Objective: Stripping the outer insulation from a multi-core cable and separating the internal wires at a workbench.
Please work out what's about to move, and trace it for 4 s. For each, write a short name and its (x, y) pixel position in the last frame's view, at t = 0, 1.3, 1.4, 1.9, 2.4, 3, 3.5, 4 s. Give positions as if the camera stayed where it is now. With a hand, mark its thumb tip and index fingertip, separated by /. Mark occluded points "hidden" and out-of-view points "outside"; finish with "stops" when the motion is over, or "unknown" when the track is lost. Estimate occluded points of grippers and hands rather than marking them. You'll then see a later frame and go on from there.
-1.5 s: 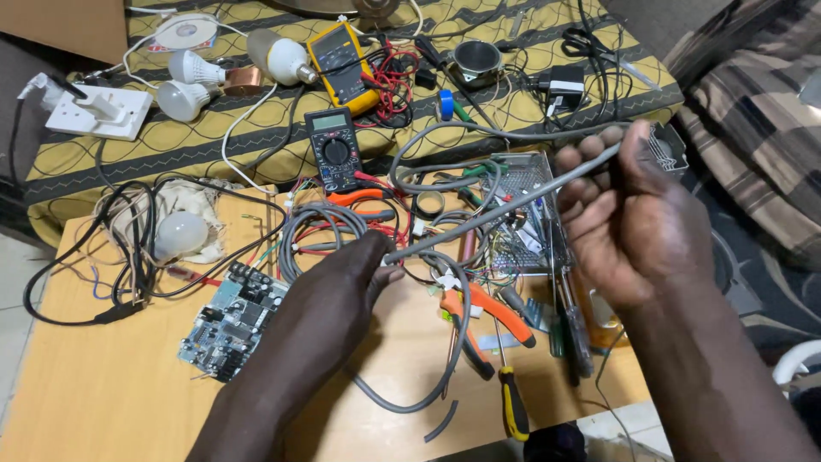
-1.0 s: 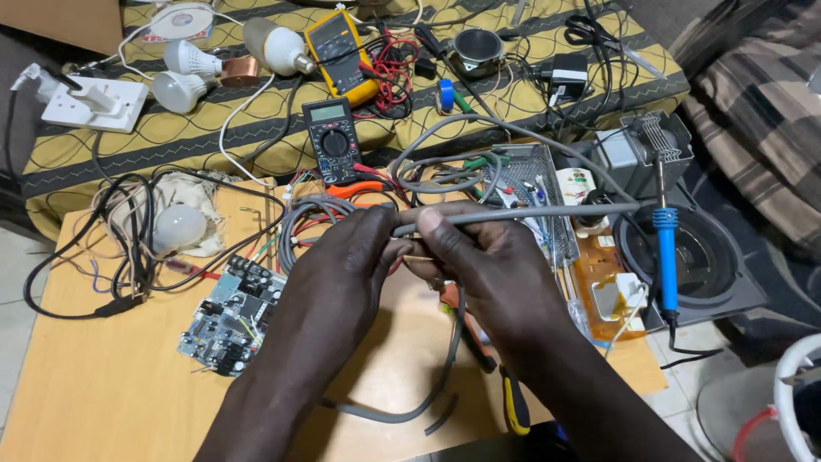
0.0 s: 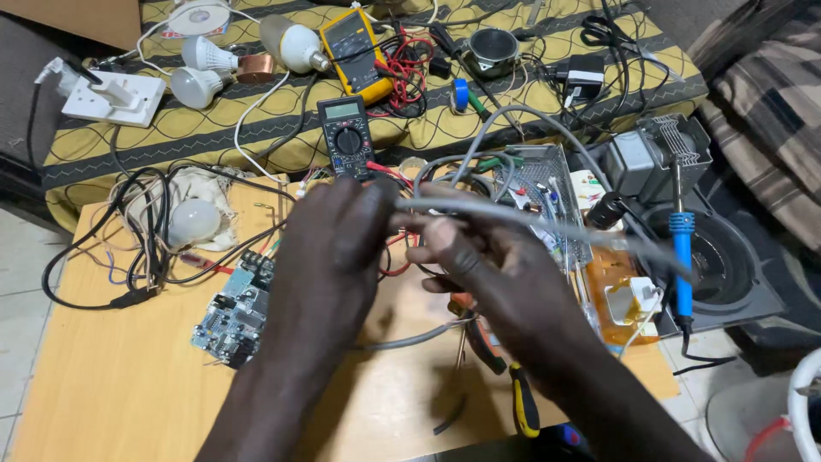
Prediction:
grey multi-core cable: (513, 216) (514, 171) (511, 165) (478, 212) (493, 223) (491, 205) (505, 193) (505, 193)
white plastic cable gland: hidden hidden hidden hidden hidden (326, 222) (388, 260) (423, 237)
left hand: (389, 214)/(396, 189) (408, 259)/(402, 271) (411, 255)/(404, 266) (413, 263)/(401, 268) (397, 262)/(379, 267) (320, 192)/(351, 214) (391, 235)/(416, 232) (368, 228)/(390, 226)
right hand: (437, 230)/(422, 191) (410, 239)/(401, 255) (411, 232)/(405, 255) (486, 202)/(454, 216) (559, 167)/(496, 185) (432, 262)/(427, 298) (388, 281)/(389, 235) (420, 253)/(415, 229)

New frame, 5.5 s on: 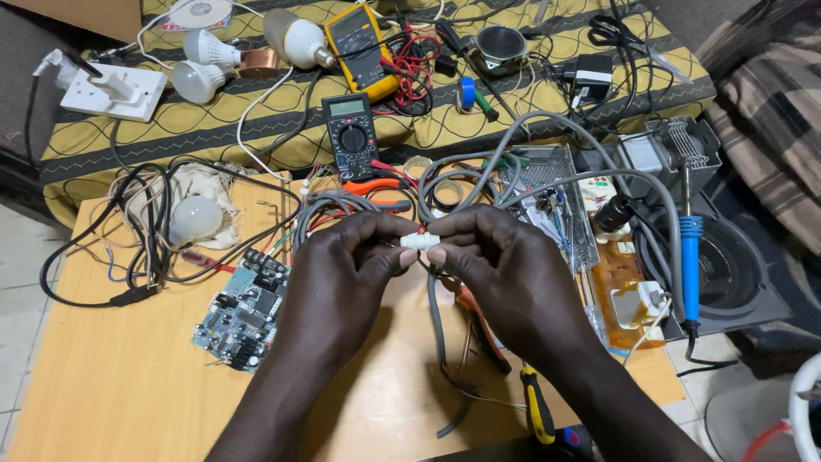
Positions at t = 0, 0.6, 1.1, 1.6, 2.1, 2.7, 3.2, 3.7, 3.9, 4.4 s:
left hand: (409, 253)/(421, 234) (408, 255)/(418, 235) (406, 258)/(420, 237) (410, 260)/(428, 242) (410, 256)/(425, 239) (410, 259)/(424, 238) (411, 255)/(424, 241) (414, 257)/(434, 240) (412, 255)/(434, 245) (408, 247)/(416, 234)
right hand: (437, 253)/(430, 230) (428, 255)/(428, 226) (430, 257)/(426, 242) (435, 235)/(426, 285) (440, 230)/(427, 238) (430, 256)/(428, 255) (430, 261)/(424, 246) (427, 259)/(413, 272) (426, 256)/(416, 279) (426, 257)/(424, 231)

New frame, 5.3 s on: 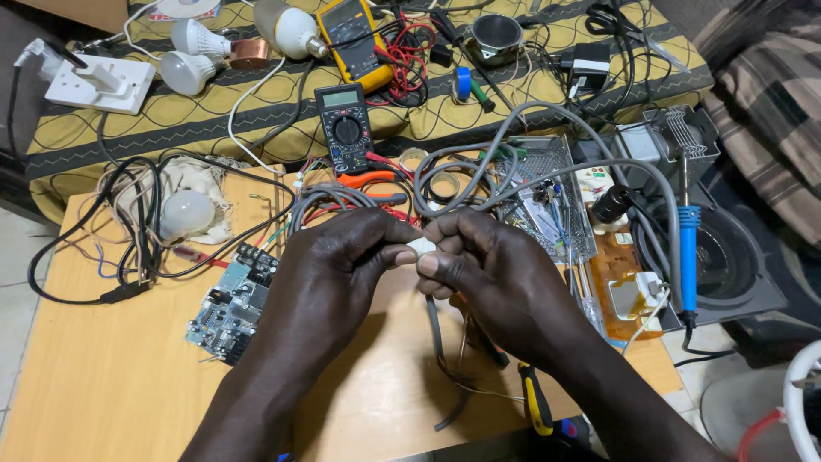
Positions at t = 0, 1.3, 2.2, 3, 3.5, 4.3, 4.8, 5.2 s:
grey multi-core cable: (516, 189) (512, 191) (511, 195) (516, 191) (516, 191) (506, 199) (502, 198) (492, 200)
coiled grey cable: (331, 205) (344, 228) (364, 235) (361, 254) (396, 243) stops
white plastic cable gland: (421, 246) (426, 237) hidden hidden hidden (559, 258) (549, 232) (540, 207)
white plastic cable gland: hidden hidden (363, 255) (378, 252) (389, 237) hidden hidden (555, 217)
left hand: (411, 247)/(421, 244) (331, 244)/(328, 262) (370, 270)/(335, 263) (349, 239)/(348, 224) (390, 253)/(388, 237) (412, 269)/(409, 262) (423, 262)/(421, 276) (388, 226)/(397, 240)
right hand: (427, 261)/(419, 247) (423, 243)/(431, 256) (424, 271)/(420, 274) (386, 262)/(383, 245) (413, 232)/(413, 252) (568, 225)/(555, 242) (521, 223)/(500, 216) (447, 306)/(449, 314)

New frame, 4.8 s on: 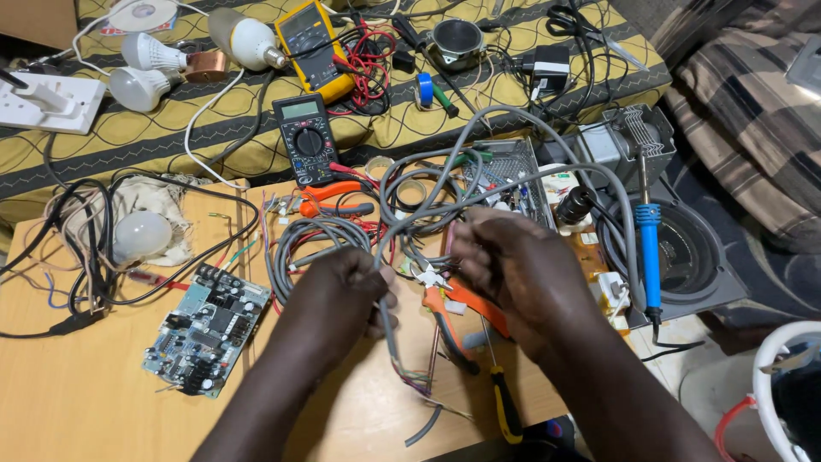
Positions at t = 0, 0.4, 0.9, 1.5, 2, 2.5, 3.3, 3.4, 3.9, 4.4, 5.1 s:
grey multi-core cable: (462, 204) (451, 207) (443, 213) (451, 227) (439, 217) (438, 220) (441, 221) (440, 220) (422, 227) (422, 221) (411, 234)
white plastic cable gland: (511, 233) (500, 211) stops
left hand: (386, 273)/(384, 287) (347, 238)/(357, 252) (330, 225)/(323, 250) (299, 248)/(308, 271) (323, 248)/(326, 258) (306, 238)/(314, 238) (362, 239)/(371, 235) (349, 228)/(357, 238) (341, 236)/(345, 252) (355, 245)/(358, 266) (322, 234)/(342, 242)
right hand: (481, 229)/(460, 223) (410, 317)/(412, 326) (414, 315)/(412, 316) (565, 184)/(567, 181) (480, 203)/(482, 205) (336, 337)/(317, 318) (446, 249)/(438, 242) (456, 277)/(457, 291) (468, 345)/(476, 347) (453, 319)/(464, 329) (459, 343)/(473, 331)

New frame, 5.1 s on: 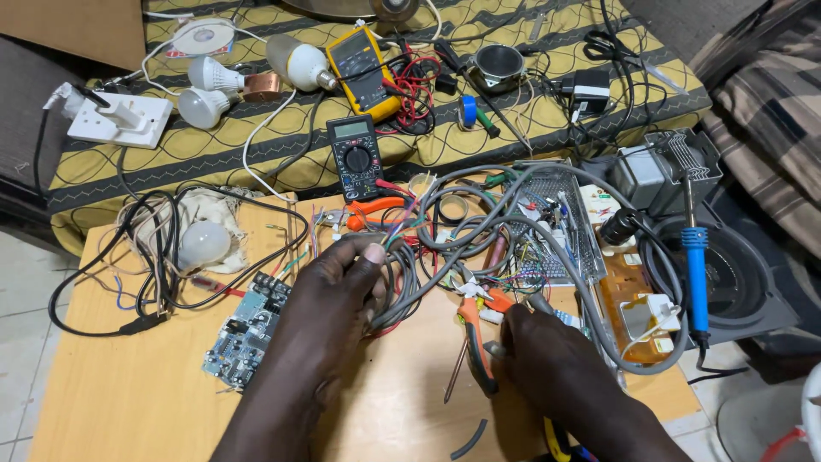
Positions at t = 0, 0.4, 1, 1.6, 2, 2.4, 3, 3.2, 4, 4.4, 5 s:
grey multi-core cable: (462, 250) (452, 258) (459, 244) (455, 253) (451, 259) (448, 260) (455, 261) stops
razor blade: hidden hidden (475, 278) (461, 295) (468, 291) (473, 286) (467, 281) (467, 285) (462, 292) (464, 290) (456, 296)
left hand: (377, 248)/(395, 256) (351, 250)/(357, 238) (441, 321)/(452, 320) (438, 315)/(452, 310) (456, 327)/(457, 313) (431, 311)/(449, 306) (439, 312)/(455, 307) (444, 314)/(453, 306) (439, 317)/(450, 305) (440, 317)/(450, 308) (445, 312)/(451, 303)
right hand: (499, 358)/(513, 347) (495, 315)/(499, 322) (494, 291)/(486, 271) (465, 306)/(455, 293) (477, 302)/(468, 291) (479, 296)/(476, 293) (475, 294)/(470, 277) (475, 296)/(469, 284) (470, 303)/(462, 291) (468, 298)/(462, 287) (461, 304)/(457, 293)

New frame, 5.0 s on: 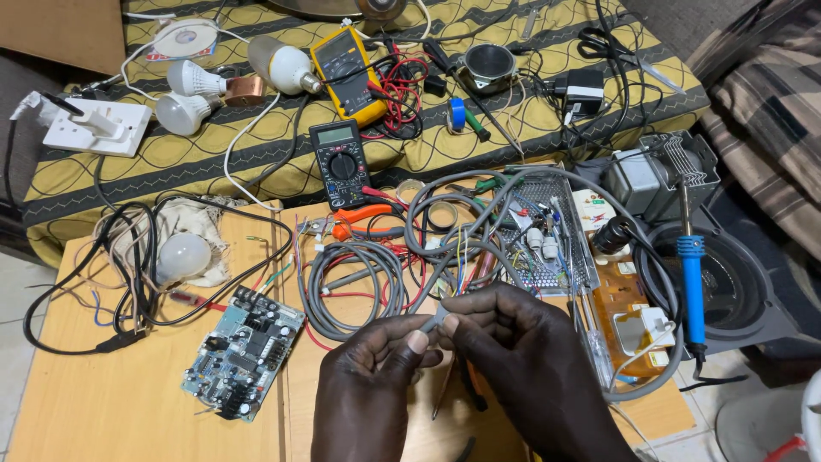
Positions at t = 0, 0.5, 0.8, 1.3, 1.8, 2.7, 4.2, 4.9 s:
left hand: (429, 331)/(437, 320) (421, 339)/(428, 323) (422, 335)/(429, 319) (419, 326)/(428, 311) (420, 331)/(429, 311) (415, 335)/(430, 314) (414, 338)/(425, 316) (415, 325)/(428, 299)
right hand: (446, 323)/(443, 310) (439, 328)/(437, 314) (433, 329)/(433, 319) (437, 315)/(442, 309) (429, 324)/(436, 320) (444, 315)/(449, 308) (428, 326)/(437, 316) (432, 327)/(438, 306)

